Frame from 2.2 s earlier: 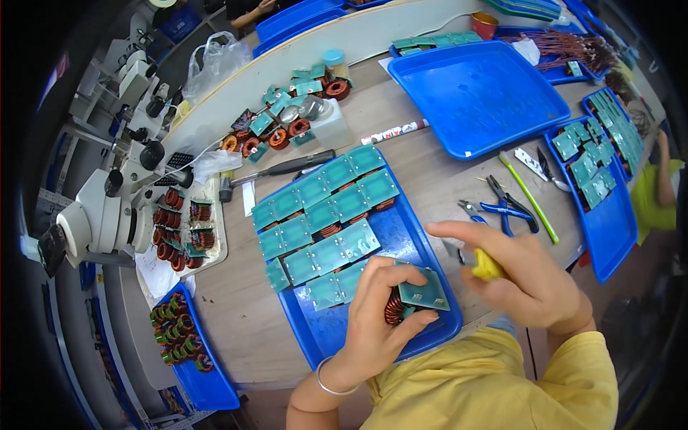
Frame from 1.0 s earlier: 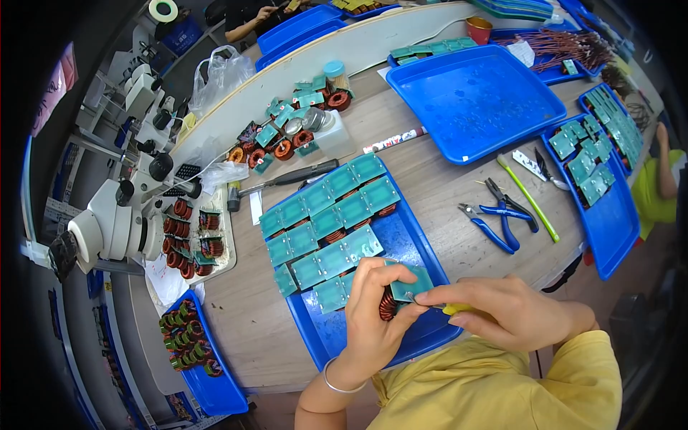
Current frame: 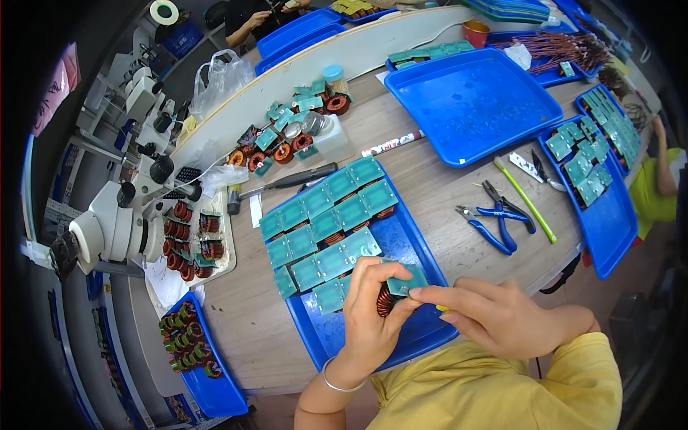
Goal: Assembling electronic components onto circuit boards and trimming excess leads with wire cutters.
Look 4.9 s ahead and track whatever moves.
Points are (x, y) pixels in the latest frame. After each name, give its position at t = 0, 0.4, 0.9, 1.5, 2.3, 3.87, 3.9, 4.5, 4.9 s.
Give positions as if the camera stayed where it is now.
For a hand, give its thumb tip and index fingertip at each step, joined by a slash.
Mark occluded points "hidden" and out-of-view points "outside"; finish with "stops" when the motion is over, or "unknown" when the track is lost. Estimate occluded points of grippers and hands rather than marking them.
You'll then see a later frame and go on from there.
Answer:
yellow utility knife: (444, 307) (442, 307) (444, 307) (440, 306) (475, 278) (468, 288) (469, 289) (508, 255) (485, 243)
green circuit board with copper coil: (402, 284) (402, 283) (403, 282) (400, 281) (413, 300) (423, 325) (425, 326) (225, 359) (206, 377)
left hand: (427, 294)/(403, 272) (428, 294)/(402, 273) (428, 294)/(403, 271) (425, 292)/(399, 271) (376, 315)/(412, 260) (365, 326)/(446, 289) (367, 328)/(451, 291) (231, 355)/(214, 331) (218, 378)/(198, 367)
right hand: (451, 318)/(423, 289) (450, 319)/(425, 289) (444, 320)/(420, 287) (444, 319)/(419, 289) (456, 300)/(446, 238) (437, 345)/(432, 251) (438, 347)/(435, 251) (499, 236)/(494, 192) (473, 242)/(471, 205)

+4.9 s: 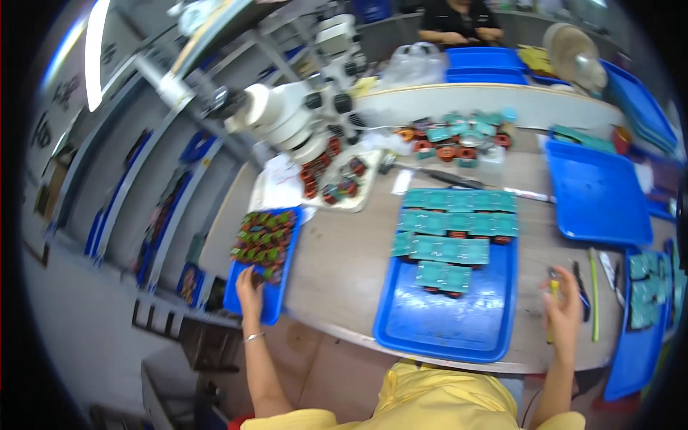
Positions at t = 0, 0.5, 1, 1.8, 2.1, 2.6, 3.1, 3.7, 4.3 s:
yellow utility knife: (553, 301) (462, 272) (534, 232) (566, 247) (573, 243) (569, 252) (587, 250) (548, 295) (548, 295)
blue-handled wire cutters: (553, 282) (553, 282) (553, 282) hidden hidden hidden hidden (555, 283) (596, 289)
green circuit board with copper coil: (256, 277) (266, 266) (259, 276) stops
green circuit board with copper coil: (457, 279) (454, 277) (505, 236) (522, 242) (520, 235) (522, 249) (521, 247) (526, 261) (524, 296)
left hand: (262, 286)/(253, 267) (282, 268)/(273, 251) (484, 278)/(483, 224) (497, 284)/(502, 220) (493, 264)/(500, 223) (494, 262)/(518, 228) (508, 278)/(513, 229) (511, 278)/(526, 231) (516, 331)/(534, 284)
right hand: (545, 296)/(557, 268) (451, 296)/(464, 264) (487, 258)/(527, 208) (516, 279)/(542, 216) (524, 272)/(547, 218) (524, 287)/(545, 228) (561, 252)/(575, 213) (545, 293)/(561, 273) (593, 306)/(592, 279)

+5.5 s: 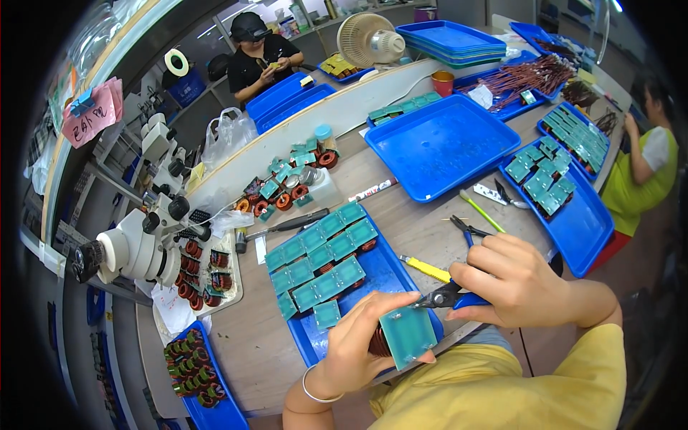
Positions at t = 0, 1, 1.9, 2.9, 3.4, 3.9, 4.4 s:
blue-handled wire cutters: (456, 298) (453, 319) (445, 327) (444, 302) (448, 297) (551, 203) (577, 170)
green circuit board with copper coil: (405, 334) (387, 318) (398, 318) (417, 329) (428, 304) (580, 167) (559, 160)
left hand: (436, 359)/(410, 295) (426, 339)/(389, 280) (432, 349)/(400, 281) (440, 356)/(417, 291) (437, 337)/(393, 256) (336, 290)/(319, 256) (344, 328)/(321, 305)
right hand: (454, 320)/(459, 276) (450, 343)/(456, 297) (443, 349)/(450, 305) (442, 323)/(450, 281) (431, 336)/(439, 286) (566, 176)/(581, 164) (576, 168)/(579, 171)

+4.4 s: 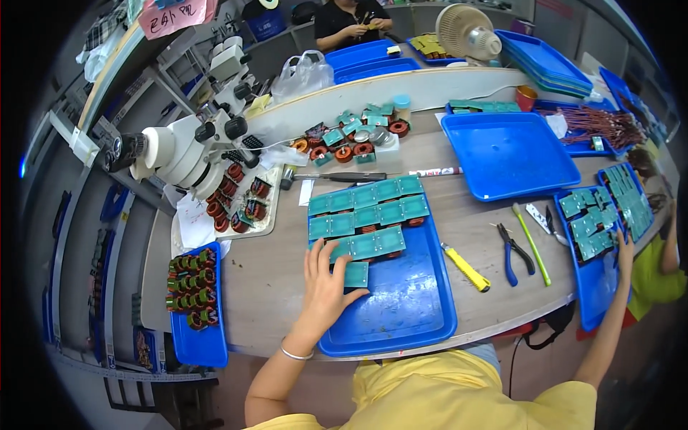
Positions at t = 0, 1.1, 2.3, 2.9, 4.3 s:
blue-handled wire cutters: (620, 234) (489, 226) (504, 243) (509, 241) (491, 299)
green circuit board with copper coil: (356, 275) (422, 228) (452, 256) (454, 257) (439, 319)
left hand: (365, 291)/(354, 261) (434, 250)/(423, 215) (439, 281)/(455, 243) (431, 258)/(455, 245) (459, 346)/(456, 280)
right hand: (621, 233)/(622, 237) (457, 247)/(466, 217) (456, 282)/(484, 232) (470, 268)/(488, 231) (482, 320)/(503, 278)

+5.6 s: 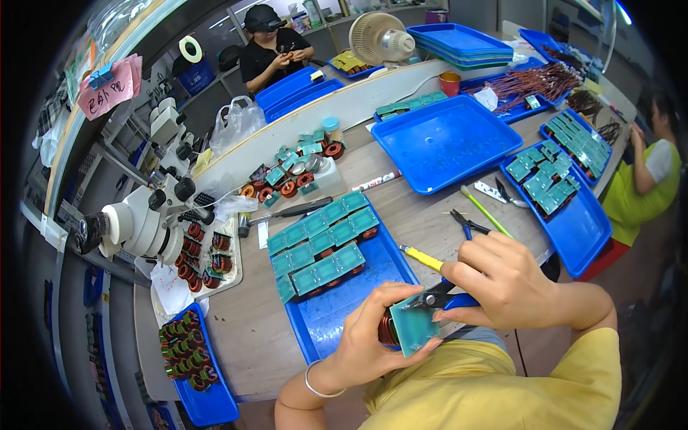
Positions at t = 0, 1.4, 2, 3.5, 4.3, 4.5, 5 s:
blue-handled wire cutters: (447, 298) (461, 285) (452, 315) hidden (528, 190) (471, 282) (471, 348)
green circuit board with copper coil: (413, 325) (403, 287) (404, 301) (595, 182) hidden hidden hidden
green circuit board with copper coil: (348, 258) (348, 258) (348, 258) (348, 258) (356, 234) (367, 229) (382, 237)
left hand: (438, 341)/(418, 287) (420, 306)/(410, 267) (429, 334)/(393, 270) (349, 282)/(335, 254) (367, 246)/(350, 226) (367, 238)/(358, 212) (362, 242)/(381, 217)
right hand: (440, 320)/(451, 275) (450, 311)/(464, 270) (446, 338)/(464, 297) (587, 184)/(603, 177) (527, 200)/(529, 179) (445, 349)/(427, 342) (440, 423)/(409, 428)

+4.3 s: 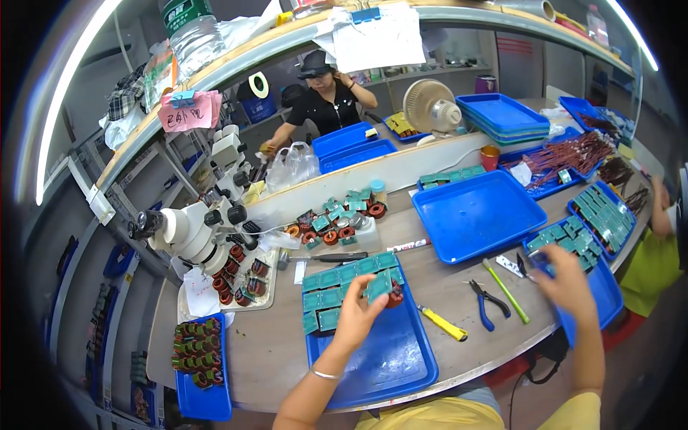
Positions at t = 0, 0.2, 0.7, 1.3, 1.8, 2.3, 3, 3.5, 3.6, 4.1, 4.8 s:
blue-handled wire cutters: (541, 266) (461, 338) (440, 382) (473, 329) (446, 321) (451, 320) (442, 327) (438, 351) (438, 352) stops
green circuit board with copper coil: (382, 287) (391, 284) (401, 293) (403, 318) (391, 336) (397, 337) (383, 323) (387, 339) (388, 341) stops
left hand: (388, 299)/(378, 280) (389, 292)/(387, 269) (383, 294)/(404, 277) (396, 338)/(411, 295) (379, 366)/(417, 322) (369, 356)/(420, 312) (401, 348)/(398, 294) (417, 368)/(403, 309) (415, 369)/(402, 311) (414, 370)/(403, 314) (411, 369)/(405, 316)
right hand: (539, 274)/(543, 255) (429, 388)/(414, 378) outside/(377, 427) (463, 347)/(461, 317) (416, 351)/(424, 311) (411, 357)/(427, 313) (425, 344)/(440, 310) (431, 371)/(445, 334) (433, 372)/(446, 335) (431, 374)/(445, 338) (429, 372)/(446, 342)

